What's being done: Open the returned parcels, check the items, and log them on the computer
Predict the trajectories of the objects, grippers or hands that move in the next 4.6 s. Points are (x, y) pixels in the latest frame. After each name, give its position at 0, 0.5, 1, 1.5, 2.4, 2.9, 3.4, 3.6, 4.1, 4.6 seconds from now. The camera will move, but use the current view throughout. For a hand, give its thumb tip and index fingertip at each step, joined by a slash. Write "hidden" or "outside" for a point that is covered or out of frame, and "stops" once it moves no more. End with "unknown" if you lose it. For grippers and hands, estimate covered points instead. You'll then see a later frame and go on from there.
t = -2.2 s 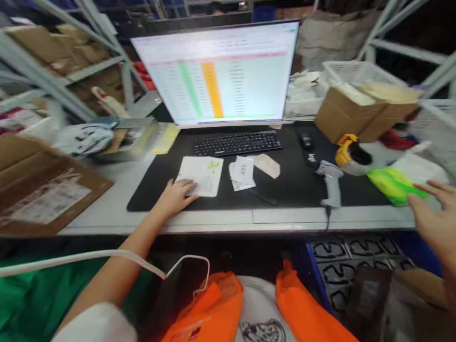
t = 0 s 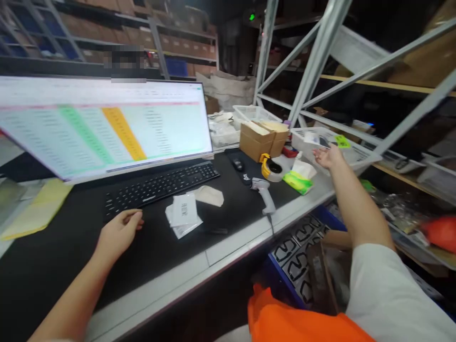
left hand: (144, 212)/(145, 214) (151, 199)/(145, 194) (151, 202)/(142, 195) (151, 202)/(143, 195) (150, 201)/(142, 195) (149, 207)/(141, 199) stops
right hand: (319, 135)/(311, 146) (230, 167)/(233, 162) (233, 166)/(237, 159) stops

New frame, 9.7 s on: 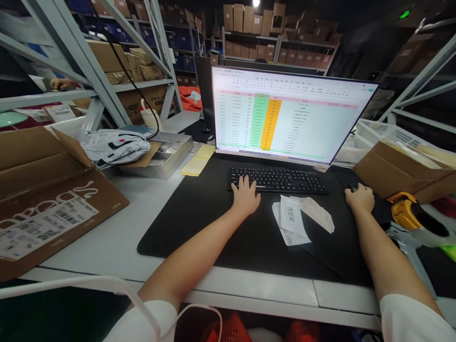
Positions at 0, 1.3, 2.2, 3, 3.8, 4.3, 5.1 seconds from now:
right hand: (348, 188)/(357, 185) (351, 189)/(356, 185) (351, 188)/(356, 185) (350, 189)/(355, 184) (352, 187)/(361, 183) (314, 189)/(312, 184) (292, 182)/(293, 176)

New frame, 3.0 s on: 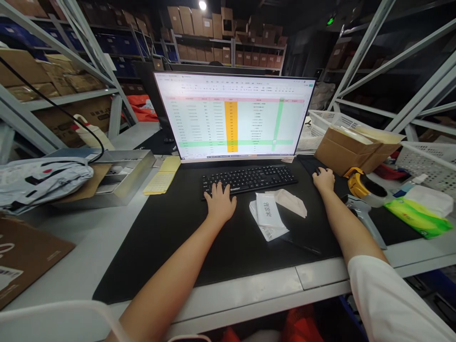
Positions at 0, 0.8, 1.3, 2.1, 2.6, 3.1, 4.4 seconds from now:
grey barcode scanner: (362, 213) (362, 213) (362, 213) (362, 213) (362, 213) (362, 213) (388, 219)
white barcode label slip: (261, 225) (261, 225) (261, 225) (261, 225) (261, 225) (261, 225) (267, 184)
left hand: (233, 196)/(228, 185) (234, 196)/(228, 185) (234, 196)/(228, 185) (234, 196)/(228, 185) (233, 195)/(228, 184) (233, 197)/(228, 185) (258, 180)/(262, 187)
right hand: (315, 173)/(319, 168) (316, 172)/(322, 166) (285, 180)/(283, 176) (265, 178)/(264, 172) (270, 189)/(271, 182) (268, 190)/(269, 180) (370, 218)/(378, 220)

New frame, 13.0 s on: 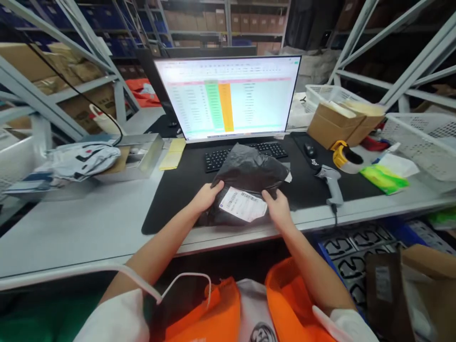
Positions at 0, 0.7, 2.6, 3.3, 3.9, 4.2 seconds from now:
black plastic mailer parcel: (246, 185) (213, 173) (227, 185) (219, 182) (218, 183) (224, 182)
thin black utility knife: (276, 201) (276, 201) (276, 201) (276, 201) (270, 197) (285, 185)
left hand: (229, 186)/(226, 195) (189, 170)/(198, 178) (214, 183)/(218, 189) (202, 178)/(205, 183) (200, 176)/(202, 183) (211, 172)/(213, 176)
right hand: (262, 192)/(262, 194) (277, 171)/(277, 166) unknown

